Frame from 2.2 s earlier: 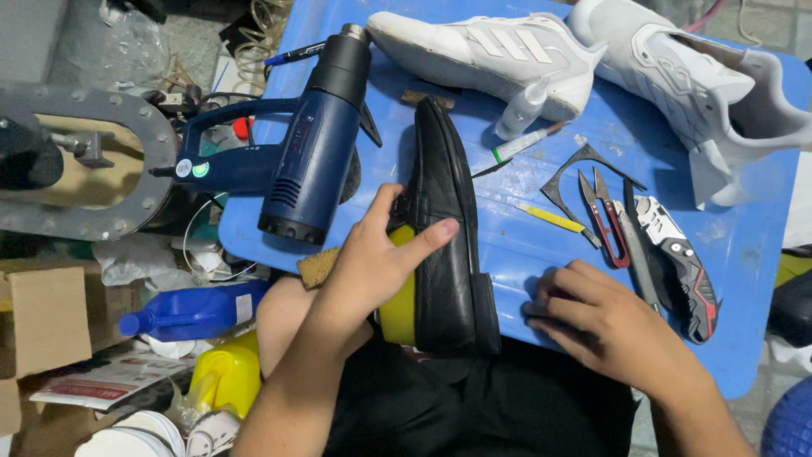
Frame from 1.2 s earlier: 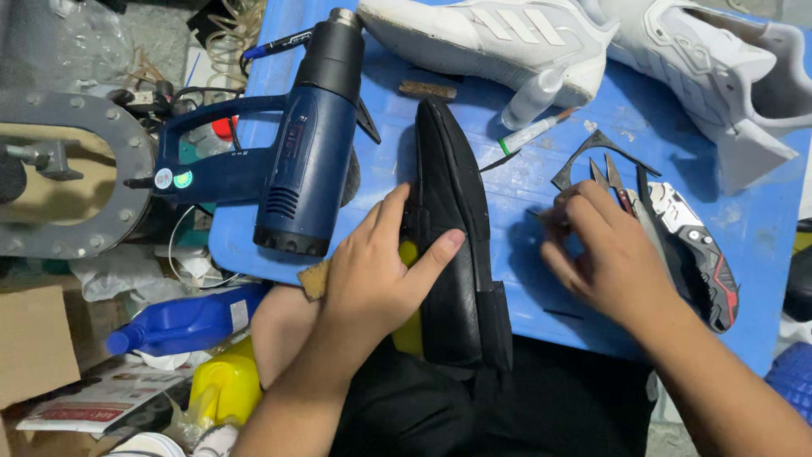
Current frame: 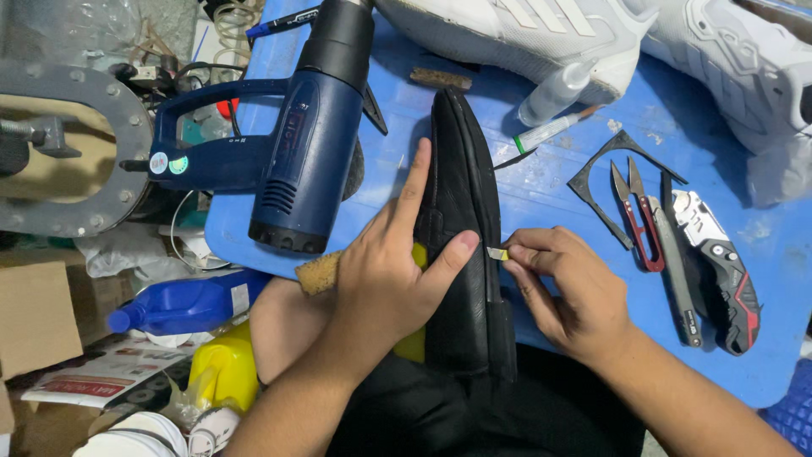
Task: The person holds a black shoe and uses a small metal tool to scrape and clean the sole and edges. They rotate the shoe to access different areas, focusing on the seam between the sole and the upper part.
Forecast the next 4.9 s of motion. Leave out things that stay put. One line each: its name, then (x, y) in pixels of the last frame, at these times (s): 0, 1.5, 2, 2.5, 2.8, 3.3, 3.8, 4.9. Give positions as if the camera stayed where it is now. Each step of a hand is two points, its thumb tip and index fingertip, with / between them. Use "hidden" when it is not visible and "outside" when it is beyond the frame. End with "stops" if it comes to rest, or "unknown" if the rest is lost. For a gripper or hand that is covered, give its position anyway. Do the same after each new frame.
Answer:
small yellow craft knife: (505, 254) (501, 250) (499, 245) (498, 242) (498, 240) (496, 236) (496, 233) (500, 216)
right hand: (507, 264)/(525, 258) (505, 253)/(515, 245) (507, 250)/(514, 241) (506, 246)/(514, 238) (506, 243)/(514, 236) (506, 239)/(514, 232) (509, 236)/(513, 228) (513, 224)/(522, 218)

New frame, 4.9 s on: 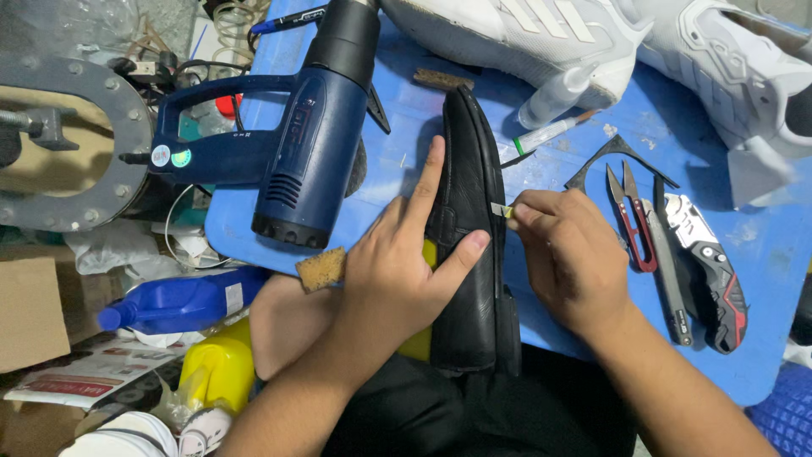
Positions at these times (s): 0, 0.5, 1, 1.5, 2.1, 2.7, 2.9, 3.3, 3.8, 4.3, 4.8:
black leather loafer with yellow last: (467, 228) (459, 230) (459, 231) (459, 234) (450, 256) (442, 306) (453, 307) (449, 196) (458, 235) (488, 265) (503, 258)
small yellow craft knife: (507, 212) (537, 214) (510, 254) (548, 230) (586, 219) (672, 291) (649, 314) (642, 319) (675, 316) (679, 245) (702, 219)
left hand: (481, 241)/(434, 140) (465, 236)/(414, 142) (458, 237)/(415, 152) (501, 262)/(410, 140) (404, 254)/(503, 250) (433, 217)/(532, 293) (446, 213)/(534, 320) (357, 236)/(400, 215) (270, 309)/(356, 173) (421, 279)/(388, 187) (520, 311)/(565, 201)
right hand: (517, 221)/(527, 215) (544, 228)/(547, 210) (504, 266)/(506, 246) (540, 241)/(549, 217) (575, 237)/(562, 213) (563, 309)/(609, 214) (550, 317)/(564, 235) (536, 294)/(585, 228) (555, 311)/(590, 238) (577, 292)/(592, 210) (560, 284)/(582, 207)

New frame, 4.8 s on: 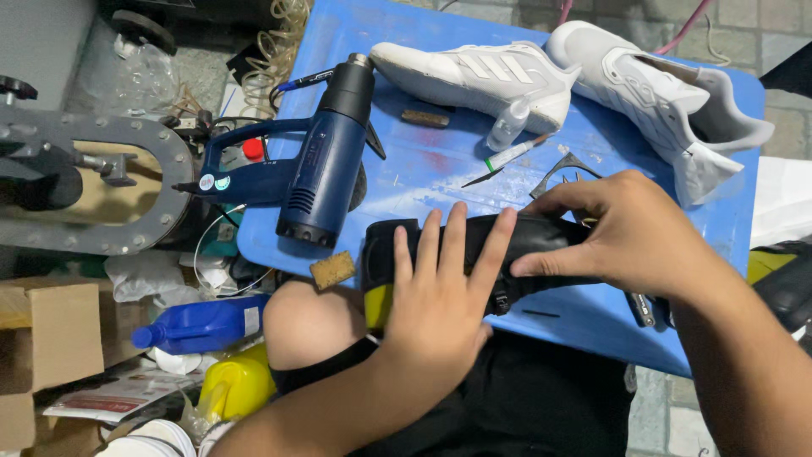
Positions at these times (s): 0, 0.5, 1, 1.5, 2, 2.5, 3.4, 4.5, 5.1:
black leather loafer with yellow last: (472, 254) (448, 228) (450, 258) (450, 251) (452, 253) (455, 254) (451, 259) stops
small yellow craft knife: (616, 212) (627, 185) (494, 250) (487, 256) (489, 256) (491, 247) (491, 266) (492, 254) (494, 248)
left hand: (491, 302)/(508, 200) (440, 254)/(438, 181) (446, 258)/(435, 204) (446, 250)/(423, 181) (453, 253)/(415, 174) (456, 255)/(403, 171) (453, 264)/(414, 177) (458, 263)/(414, 179) (464, 268)/(415, 179)
right hand: (518, 272)/(534, 212) (637, 206)/(647, 165) (501, 264)/(501, 246) (493, 266)/(496, 251) (493, 268)/(501, 253) (494, 256)/(502, 244) (496, 275)/(505, 263) (498, 261)/(506, 251) (500, 255)/(508, 248)

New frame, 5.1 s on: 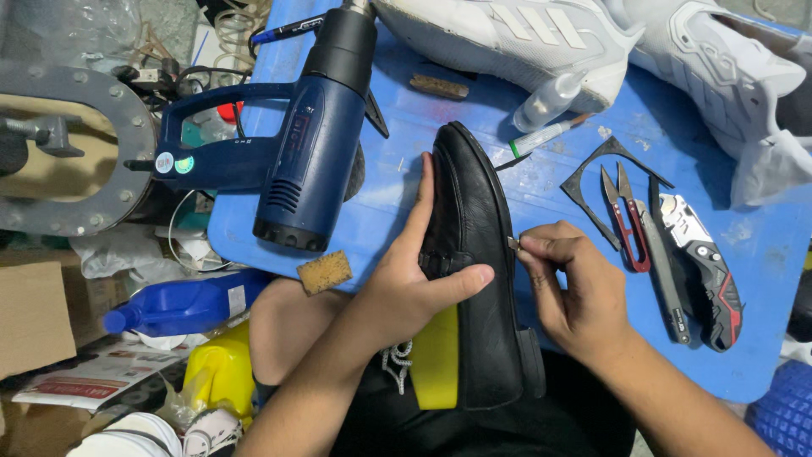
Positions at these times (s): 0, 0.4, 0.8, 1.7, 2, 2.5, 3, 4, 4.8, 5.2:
small yellow craft knife: (518, 245) (518, 255) (518, 255) (517, 256) (515, 254) (517, 250) (515, 245) (514, 231) (514, 220) (528, 239)
left hand: (486, 276)/(425, 160) (484, 272)/(426, 161) (483, 272)/(426, 162) (484, 274)/(427, 162) (483, 275)/(426, 163) (487, 274)/(425, 163) (486, 276)/(425, 163) (487, 279)/(424, 161) (485, 280)/(424, 163) (505, 278)/(461, 156)
right hand: (524, 252)/(536, 247) (527, 266)/(539, 257) (527, 267)/(535, 258) (527, 267)/(533, 257) (524, 266)/(533, 256) (526, 263)/(537, 254) (524, 256)/(535, 249) (531, 241)/(535, 234) (531, 232)/(537, 224) (539, 246)/(551, 239)

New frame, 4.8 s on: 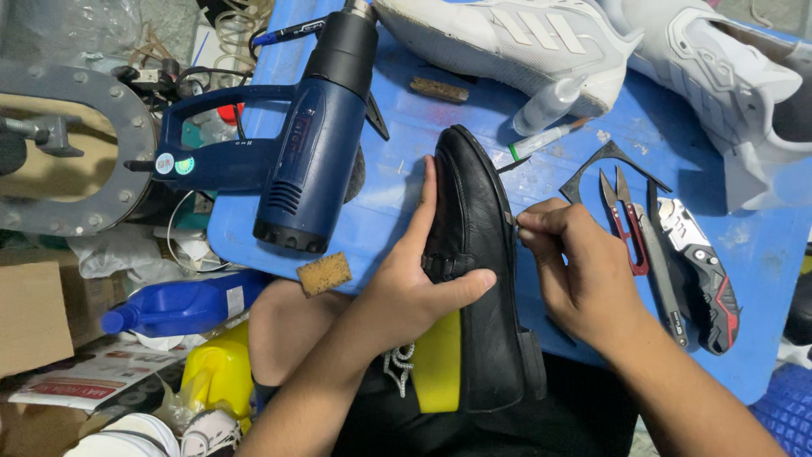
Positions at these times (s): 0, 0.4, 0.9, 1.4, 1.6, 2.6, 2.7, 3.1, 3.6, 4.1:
black leather loafer with yellow last: (476, 269) (479, 261) (475, 270) (475, 268) (475, 270) (484, 280) (485, 281) (490, 288) (496, 293) (501, 294)
small yellow craft knife: (514, 221) (528, 239) (521, 249) (520, 241) (520, 238) (527, 232) (527, 232) (533, 234) (541, 237) (545, 229)
left hand: (485, 280)/(425, 164) (505, 277)/(462, 157) (506, 286)/(452, 157) (507, 280)/(448, 150) (509, 278)/(445, 148) (519, 292)/(453, 157) (519, 295)/(453, 158) (523, 304)/(456, 162) (529, 315)/(447, 170) (533, 323)/(452, 168)
right hand: (530, 233)/(537, 225) (539, 247)/(551, 240) (525, 253)/(542, 244) (527, 248)/(541, 239) (529, 246)/(540, 236) (540, 242)/(553, 231) (542, 242)/(555, 232) (550, 241)/(562, 233) (560, 240)/(570, 234) (564, 236)/(575, 226)

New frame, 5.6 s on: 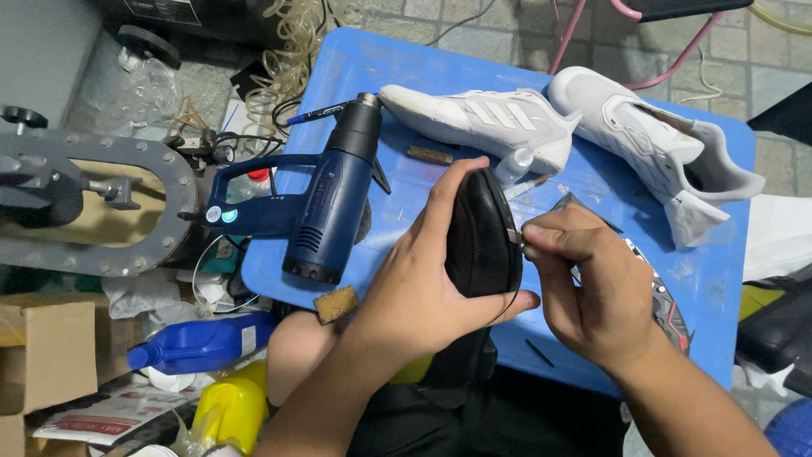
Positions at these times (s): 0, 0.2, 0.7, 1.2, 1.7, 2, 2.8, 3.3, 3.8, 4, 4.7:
black leather loafer with yellow last: (480, 273) (482, 273) (483, 274) (489, 276) (492, 277) (494, 278) (446, 344) (430, 378) (454, 371) (445, 352) (444, 343)
small yellow craft knife: (519, 237) (520, 235) (521, 230) (525, 227) (527, 223) (529, 220) hidden hidden (516, 358) (491, 353) (480, 344)
left hand: (531, 305)/(474, 152) (532, 306)/(474, 153) (533, 311)/(475, 156) (533, 315)/(479, 159) (534, 318)/(482, 162) (537, 319)/(486, 164) (499, 391)/(446, 240) (463, 440)/(453, 307) (483, 413)/(472, 306) (475, 376)/(437, 289) (469, 361)/(424, 286)
right hand: (531, 238)/(540, 232) (533, 238)/(542, 229) (539, 232)/(543, 226) (541, 228)/(548, 222) (546, 226)/(549, 217) (547, 222)/(554, 215) (515, 367)/(520, 326) (505, 364)/(496, 334) (524, 371)/(514, 343) (499, 363)/(496, 342) (483, 349)/(483, 329)

